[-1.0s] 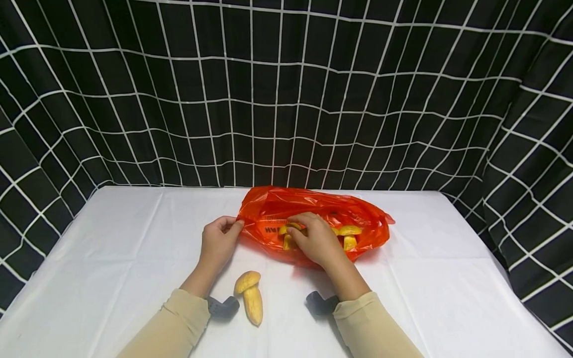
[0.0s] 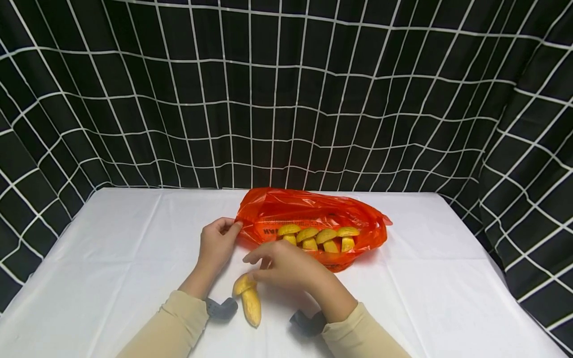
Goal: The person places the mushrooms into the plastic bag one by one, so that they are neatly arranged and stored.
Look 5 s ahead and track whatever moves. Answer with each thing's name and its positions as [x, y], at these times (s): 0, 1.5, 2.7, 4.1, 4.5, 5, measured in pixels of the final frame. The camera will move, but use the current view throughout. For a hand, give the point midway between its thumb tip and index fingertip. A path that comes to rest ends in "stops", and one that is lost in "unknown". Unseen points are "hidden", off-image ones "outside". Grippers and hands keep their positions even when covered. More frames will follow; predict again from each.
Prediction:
yellow mushroom: [250, 297] [250, 297] [251, 299] [248, 299] [251, 295] [253, 276]
right hand: [263, 262] [260, 273] [264, 275] [262, 276] [263, 271] [268, 252]

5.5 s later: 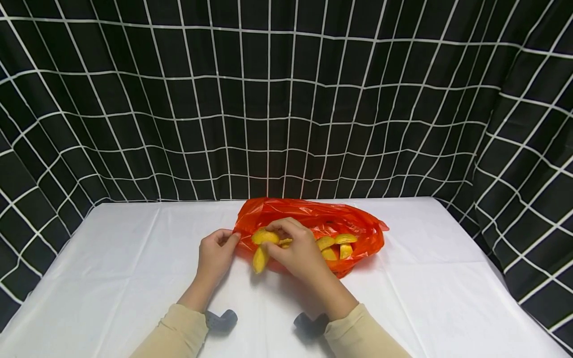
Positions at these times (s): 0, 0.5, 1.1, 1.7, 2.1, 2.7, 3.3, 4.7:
yellow mushroom: [262, 249] [277, 233] [278, 236] [273, 243] [273, 244] [272, 244] [268, 244] [267, 246]
right hand: [280, 231] [292, 219] [292, 221] [286, 229] [285, 230] [285, 230] [280, 227] [279, 229]

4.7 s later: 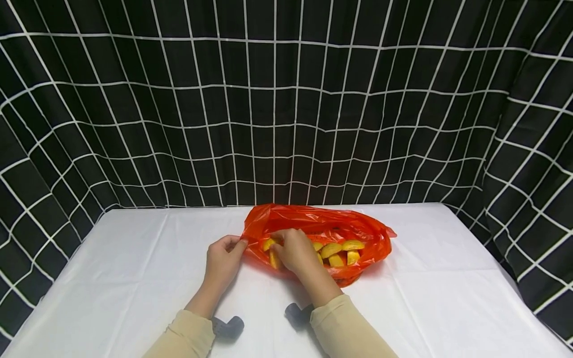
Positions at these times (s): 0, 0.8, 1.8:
right hand: [285, 235] [285, 235] [291, 225]

